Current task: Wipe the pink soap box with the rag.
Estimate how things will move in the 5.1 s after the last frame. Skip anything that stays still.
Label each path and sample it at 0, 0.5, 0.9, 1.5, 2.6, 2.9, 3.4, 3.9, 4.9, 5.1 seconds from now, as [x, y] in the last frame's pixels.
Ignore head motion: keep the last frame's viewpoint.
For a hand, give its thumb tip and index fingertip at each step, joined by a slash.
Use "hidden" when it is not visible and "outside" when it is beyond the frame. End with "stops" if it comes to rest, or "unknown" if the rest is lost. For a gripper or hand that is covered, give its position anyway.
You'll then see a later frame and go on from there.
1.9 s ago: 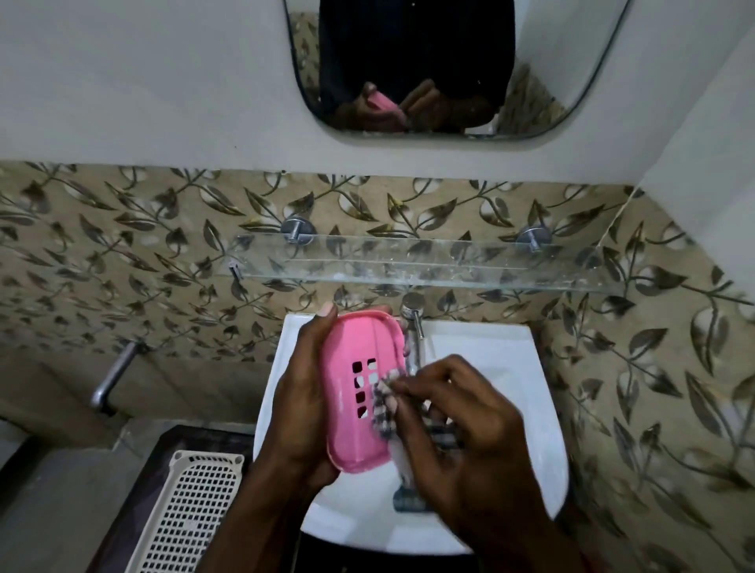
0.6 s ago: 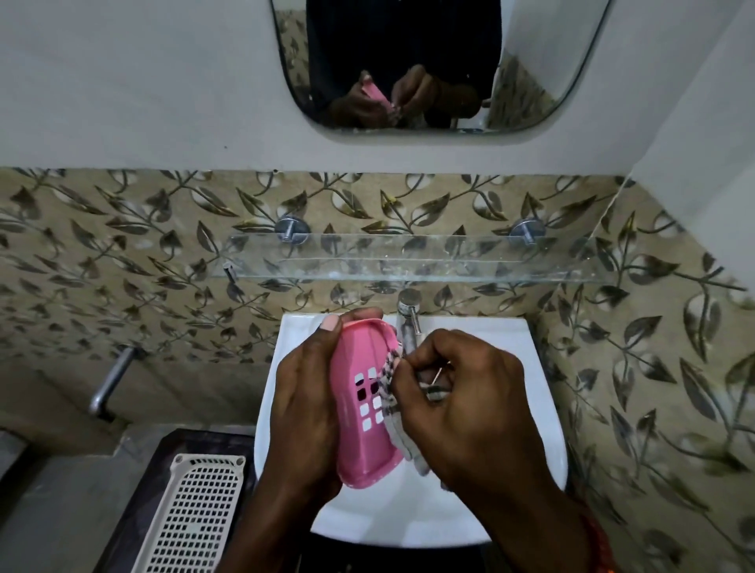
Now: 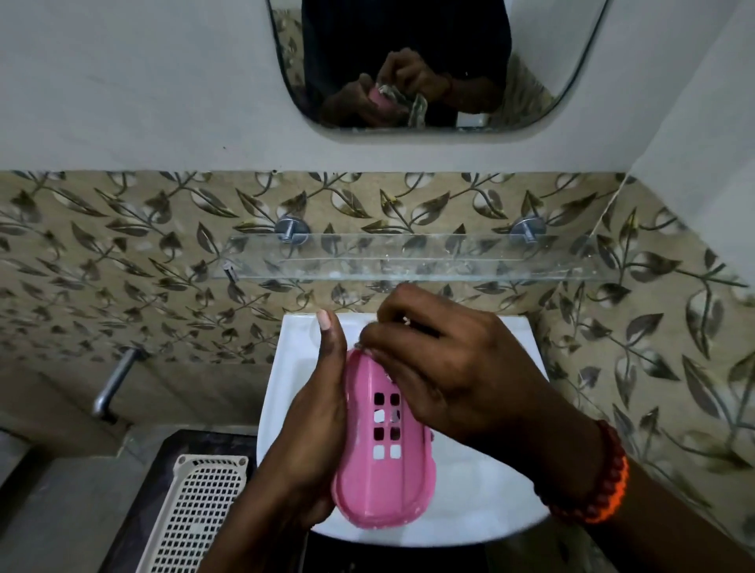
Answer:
pink soap box base: [385, 439] [355, 383] [353, 375] [377, 395] [383, 424] [383, 430] [374, 395] [369, 391] [392, 381] [392, 432]
checkered rag: [404, 433] [407, 455] [411, 406] [457, 376] [455, 463] [447, 385] [418, 421] [420, 419] [373, 459] [416, 365]
left hand: [334, 310]/[407, 366] [311, 298]/[368, 314] [304, 286]/[372, 334] [346, 339]/[403, 319] [379, 348]/[421, 356] [388, 353]/[426, 389] [349, 335]/[391, 330] [335, 333]/[394, 349] [357, 348]/[422, 379] [360, 367]/[418, 372]
right hand: [382, 343]/[373, 337] [385, 393]/[400, 411] [389, 362]/[399, 371] [426, 372]/[457, 392] [425, 380]/[449, 401] [420, 370]/[431, 373] [393, 403]/[394, 398] [395, 412]/[389, 402] [361, 453]/[350, 436] [401, 345]/[397, 335]

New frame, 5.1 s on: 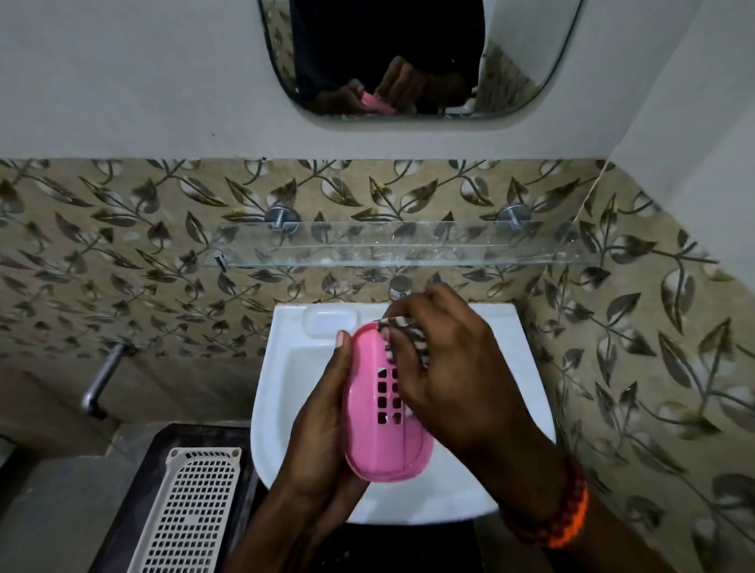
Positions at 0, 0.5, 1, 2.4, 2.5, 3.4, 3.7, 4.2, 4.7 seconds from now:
pink soap box base: [385, 404] [382, 409] [377, 395] [375, 389] [365, 355] [378, 385] [359, 336] [366, 332] [357, 341]
checkered rag: [407, 339] [435, 407] [429, 427] [407, 398] [389, 420] [427, 390] [408, 448] [379, 471] [374, 470]
left hand: [353, 343]/[409, 348] [360, 345]/[409, 349] [350, 336]/[408, 338] [364, 323]/[402, 319] [338, 300]/[381, 289] [356, 315]/[418, 334] [309, 279]/[374, 271] [304, 287]/[369, 269] [302, 294]/[368, 270]
right hand: [392, 320]/[388, 311] [409, 332]/[417, 329] [414, 356]/[421, 361] [382, 351]/[397, 356] [353, 408]/[373, 406] [381, 363]/[382, 348] [384, 429]/[357, 415] [360, 423]/[346, 404] [356, 427]/[345, 410]

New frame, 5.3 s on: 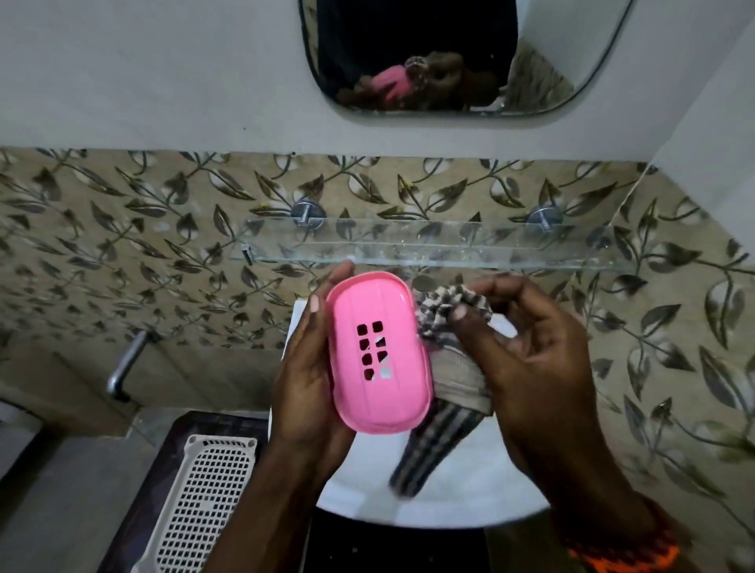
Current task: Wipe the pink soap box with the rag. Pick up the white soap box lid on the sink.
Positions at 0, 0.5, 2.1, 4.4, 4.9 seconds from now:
pink soap box base: [377, 352] [401, 383] [391, 329] [275, 419] [316, 426]
checkered rag: [448, 372] [436, 360] [411, 445] [407, 443] hidden
white soap box lid: hidden hidden hidden [381, 365] [467, 362]
left hand: [328, 303]/[367, 281] [387, 312]/[439, 325] [372, 311]/[399, 281] [252, 392]/[301, 399] [315, 389]/[341, 369]
right hand: [445, 313]/[460, 301] [439, 329]/[459, 308] [385, 344]/[370, 330] [404, 378]/[410, 393] [511, 376]/[510, 393]

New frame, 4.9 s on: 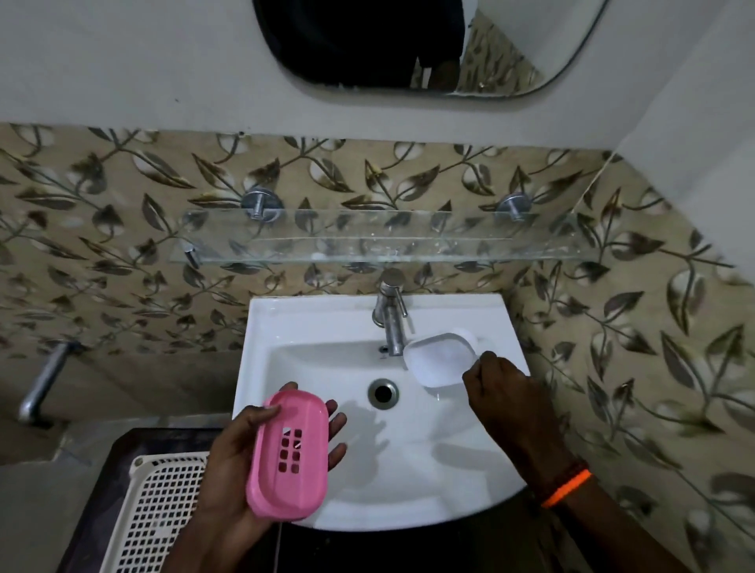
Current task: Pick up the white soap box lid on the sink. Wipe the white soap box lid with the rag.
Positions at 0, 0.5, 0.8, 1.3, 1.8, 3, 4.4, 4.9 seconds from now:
pink soap box base: [290, 455] [317, 446] [325, 440] [372, 410] [359, 436] [392, 479] [405, 453] [393, 471]
checkered rag: hidden hidden hidden [435, 448] [470, 440] [427, 358] [491, 425] [530, 419]
white soap box lid: [441, 359] [472, 289] [466, 279] [408, 342] [379, 372] [418, 404] [450, 404] [447, 419]
left hand: [287, 416]/[312, 384] [330, 398]/[340, 397] [342, 393]/[346, 384] [406, 382]/[396, 341] [395, 391]/[399, 364] [426, 416]/[430, 391] [465, 424]/[446, 369] [437, 415]/[447, 392]
right hand: [486, 370]/[486, 388] [522, 295]/[535, 318] [523, 283]/[538, 308] [438, 367]/[446, 398] [454, 363]/[460, 390] [445, 356]/[438, 351] [467, 388]/[481, 358] [505, 389]/[502, 346]

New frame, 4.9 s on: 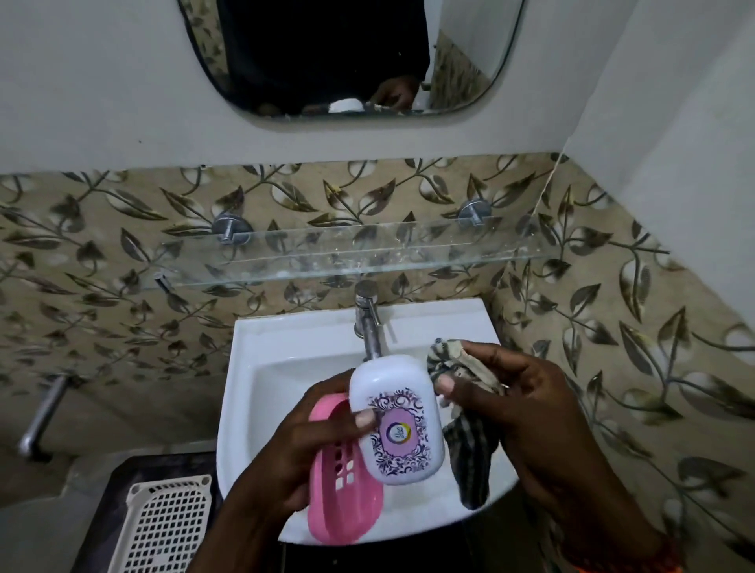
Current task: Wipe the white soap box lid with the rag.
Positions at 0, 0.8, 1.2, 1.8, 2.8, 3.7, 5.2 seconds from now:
pink soap box base: [343, 473] [366, 439] [368, 456] [360, 470] [373, 482] [375, 501] [388, 514]
checkered rag: [468, 413] [408, 381] [446, 494] [515, 370] [488, 413] [438, 463] [401, 390]
white soap box lid: [396, 419] [397, 420] [419, 412] [445, 419] [439, 431] [417, 420] [388, 433]
left hand: [383, 415]/[400, 393] [426, 419]/[435, 389] [440, 443]/[433, 424] [437, 481]/[432, 448] [442, 492]/[423, 492] [429, 443]/[422, 426] [399, 412]/[417, 401]
right hand: [441, 386]/[444, 344] [416, 401]/[400, 397] [430, 403]/[405, 415] [470, 353]/[499, 389] [480, 363]/[455, 365] [452, 354]/[428, 393] [423, 395]/[406, 350]

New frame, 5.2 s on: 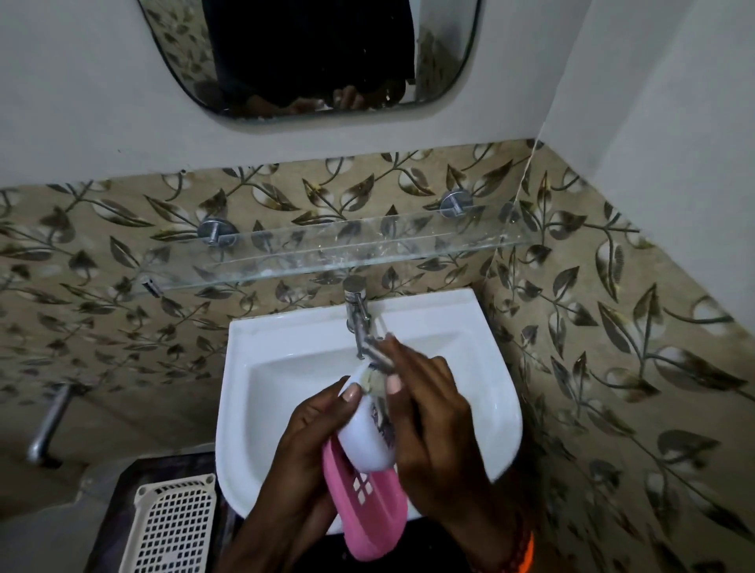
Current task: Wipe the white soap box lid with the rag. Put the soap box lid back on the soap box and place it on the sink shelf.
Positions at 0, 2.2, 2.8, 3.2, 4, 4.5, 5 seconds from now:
pink soap box base: [366, 496] [176, 507] [268, 441] [336, 399] [338, 395] [334, 397] [348, 417]
checkered rag: [377, 378] [288, 330] [300, 321] stops
white soap box lid: [366, 419] [197, 430] [293, 376] [372, 350] [361, 386] [352, 390] [347, 366]
left hand: [374, 398]/[395, 388] [148, 439]/[188, 420] [266, 356]/[293, 353] [323, 313]/[360, 334] [308, 308]/[357, 323] [316, 308]/[356, 330] [315, 306]/[345, 319]
right hand: [398, 382]/[382, 340] [303, 332]/[296, 330] [332, 390]/[273, 320] [374, 386]/[367, 316] [357, 398]/[371, 350] [345, 406]/[360, 352] [331, 400]/[348, 325]

